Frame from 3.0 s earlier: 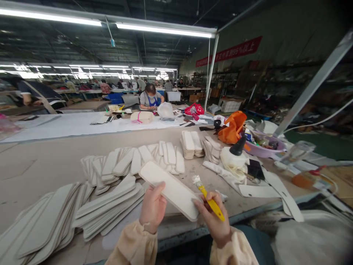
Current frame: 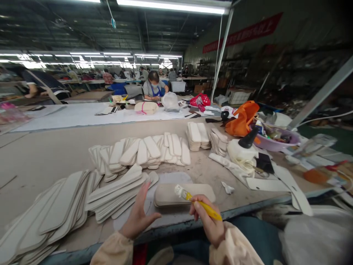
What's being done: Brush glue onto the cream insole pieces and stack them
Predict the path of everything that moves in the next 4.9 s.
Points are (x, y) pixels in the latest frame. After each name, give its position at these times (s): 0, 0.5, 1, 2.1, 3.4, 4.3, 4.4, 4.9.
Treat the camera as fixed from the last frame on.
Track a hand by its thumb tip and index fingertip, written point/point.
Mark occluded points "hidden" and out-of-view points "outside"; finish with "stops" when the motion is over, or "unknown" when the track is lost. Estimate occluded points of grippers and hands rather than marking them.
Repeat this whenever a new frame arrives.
yellow glue brush: (199, 203) (177, 197) (190, 196) (186, 202) (207, 202) (227, 211) stops
left hand: (158, 214)/(150, 185) (165, 205)/(159, 178) (165, 202)/(157, 177) (165, 203)/(159, 178) (164, 203)/(160, 179) (122, 185)/(123, 181) (123, 185)/(123, 181) (122, 180)/(121, 182)
right hand: (197, 203)/(192, 203) (174, 196)/(171, 199) (186, 193)/(183, 198) (182, 198)/(180, 205) (203, 204)/(199, 200) (222, 216)/(219, 206) (222, 215)/(219, 205) (220, 213)/(217, 203)

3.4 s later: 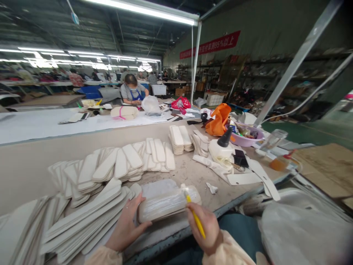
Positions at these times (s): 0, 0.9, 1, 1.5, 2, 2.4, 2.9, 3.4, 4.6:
yellow glue brush: (194, 211) (213, 217) (214, 217) (213, 216) (212, 206) (202, 201) (211, 202) (201, 193) (203, 193)
cream insole liner: (85, 208) (93, 203) (94, 203) (91, 202) (96, 188) (171, 216) (172, 212) (170, 203) (170, 203)
left hand: (149, 220)/(142, 193) (96, 209)/(98, 203) (97, 208)/(98, 203) (95, 203)/(94, 205) (95, 187)/(98, 187) (166, 212)/(167, 214) (148, 223)/(145, 215) (147, 208)/(142, 198) (146, 213)/(144, 203)
right hand: (190, 214)/(186, 210) (209, 223)/(205, 212) (209, 222)/(205, 212) (206, 220)/(203, 210) (206, 210)/(204, 206) (192, 203)/(201, 205) (199, 202)/(207, 202) (193, 194)/(198, 195) (197, 194)/(198, 194)

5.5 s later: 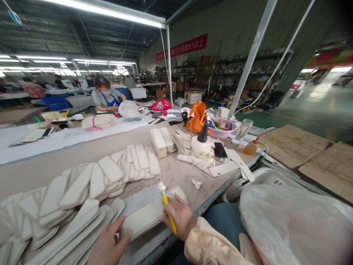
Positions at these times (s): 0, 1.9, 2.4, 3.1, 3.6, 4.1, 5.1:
yellow glue brush: (168, 209) (178, 178) (179, 175) (181, 175) (181, 175) (182, 174) (182, 179)
beige insole base piece: (153, 213) (161, 218) (164, 224) (168, 236) (170, 232) (170, 233) (171, 237)
cream insole liner: (153, 213) (160, 219) (164, 225) (168, 237) (169, 233) (170, 234) (170, 239)
left hand: (128, 227)/(124, 218) (159, 224)/(161, 230) unknown
right hand: (164, 218)/(164, 215) (164, 187)/(173, 179) (166, 184)/(176, 176) (168, 183)/(177, 176) (169, 183)/(178, 175) (169, 183)/(178, 176) (169, 187)/(179, 180)

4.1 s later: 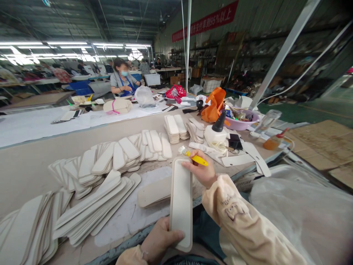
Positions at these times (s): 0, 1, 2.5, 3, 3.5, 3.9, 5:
yellow glue brush: (195, 157) (196, 160) hidden hidden (198, 184) (175, 190) (192, 178)
beige insole base piece: (181, 204) (181, 207) outside outside hidden hidden hidden
cream insole liner: (181, 204) (181, 207) outside outside hidden hidden hidden
left hand: (185, 236)/(190, 232) (183, 236)/(190, 233) outside outside outside/(82, 251) (148, 205)/(138, 182) (146, 204)/(142, 185)

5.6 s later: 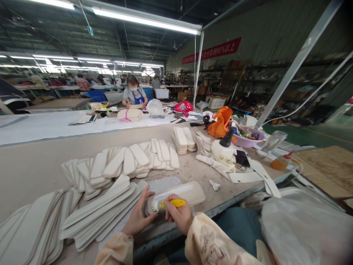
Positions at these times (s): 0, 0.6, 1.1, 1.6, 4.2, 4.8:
yellow glue brush: (169, 204) (214, 191) (185, 207) (206, 199) (229, 200) (209, 212)
cream insole liner: (99, 200) (99, 200) (99, 200) (99, 200) (107, 184) (183, 233)
left hand: (156, 211)/(147, 186) (155, 211)/(153, 191) (155, 209)/(149, 186) (155, 210)/(152, 189) (103, 182)/(104, 186) (180, 232)/(179, 237)
right hand: (165, 200)/(166, 206) (210, 186)/(209, 191) (182, 207)/(179, 207) (201, 195)/(199, 201) (225, 199)/(224, 193) (196, 213)/(205, 216)

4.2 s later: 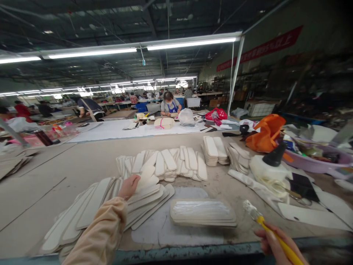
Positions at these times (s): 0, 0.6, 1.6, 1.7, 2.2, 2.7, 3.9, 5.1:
yellow glue brush: (273, 236) (241, 240) (235, 205) (235, 204) (232, 207) (233, 207) (239, 212) (231, 228)
cream insole liner: (143, 179) (207, 251) (201, 205) (201, 205) (200, 207) (199, 208) (200, 209) (193, 211)
left hand: (141, 177)/(141, 181) (203, 248)/(202, 254) (179, 203)/(175, 195) (179, 204)/(175, 196) (176, 203)/(175, 196) (176, 204)/(175, 199) (177, 201)/(176, 198) (173, 183)/(169, 180)
right hand: (266, 231)/(266, 223) (224, 234)/(235, 243) (225, 204)/(231, 204) (225, 203)/(231, 204) (225, 206)/(227, 206) (225, 209)/(227, 206) (229, 212)/(232, 212) (220, 229)/(227, 229)

